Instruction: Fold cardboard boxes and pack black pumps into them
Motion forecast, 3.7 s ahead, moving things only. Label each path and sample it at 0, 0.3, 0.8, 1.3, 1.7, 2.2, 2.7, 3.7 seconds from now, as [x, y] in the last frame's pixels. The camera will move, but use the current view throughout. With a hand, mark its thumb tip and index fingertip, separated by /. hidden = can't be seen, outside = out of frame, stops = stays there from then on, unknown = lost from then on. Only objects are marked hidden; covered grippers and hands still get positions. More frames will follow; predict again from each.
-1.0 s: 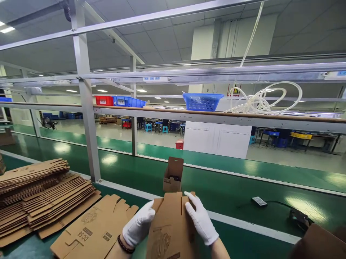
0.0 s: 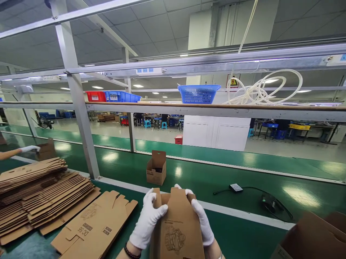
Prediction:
brown cardboard box: [177, 227] [177, 230] [165, 231] [169, 219] [170, 219] [162, 199] [155, 193] [151, 195]
right hand: [194, 199]/[181, 194] [198, 202]/[191, 195] [180, 214]/[168, 197] [183, 213]/[178, 207] [184, 216]/[178, 223] [198, 194]/[194, 182] [184, 199]/[183, 188] [182, 198]/[180, 189]

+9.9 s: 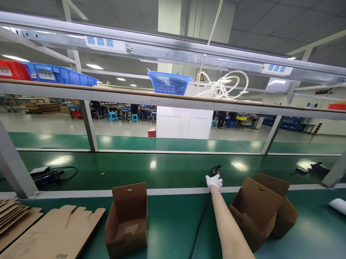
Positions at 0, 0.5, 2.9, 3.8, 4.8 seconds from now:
brown cardboard box: [127, 221] [127, 221] [144, 205] [142, 213] [140, 212]
black pump with cable and adapter: [215, 172] [204, 168] [135, 225] [145, 225] [139, 221]
right hand: [207, 174]/[212, 173] [204, 167]/[202, 170] [118, 212]/[126, 208] [180, 210]/[173, 202] [142, 209]/[143, 210]

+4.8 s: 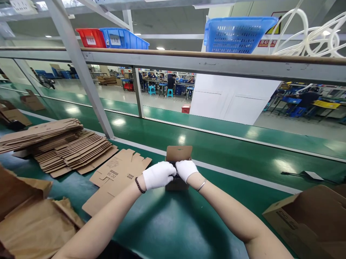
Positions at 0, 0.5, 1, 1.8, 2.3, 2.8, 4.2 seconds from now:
brown cardboard box: [178, 169] [178, 168] [177, 165] [176, 166] [193, 140] [188, 135] [188, 135]
brown cardboard box: [116, 180] [116, 180] [116, 180] [116, 180] [115, 177] [181, 179] [210, 174]
left hand: [171, 178]/[172, 179] [167, 174]/[167, 179] [170, 171]/[169, 174] [147, 150]/[148, 147] [127, 149]/[116, 147] [172, 153]/[179, 147] [181, 167]/[180, 170]
right hand: [179, 168]/[179, 169] [175, 171]/[173, 166] unknown

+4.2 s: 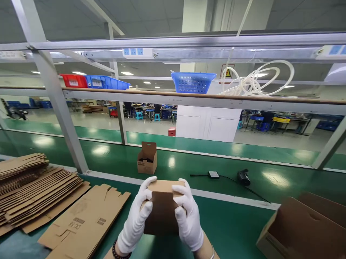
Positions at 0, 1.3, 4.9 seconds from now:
brown cardboard box: [163, 207] [146, 187] [155, 191]
left hand: [153, 200]/[155, 204] [116, 184]/[120, 177] unknown
right hand: [176, 206]/[171, 203] [193, 187]/[198, 174] unknown

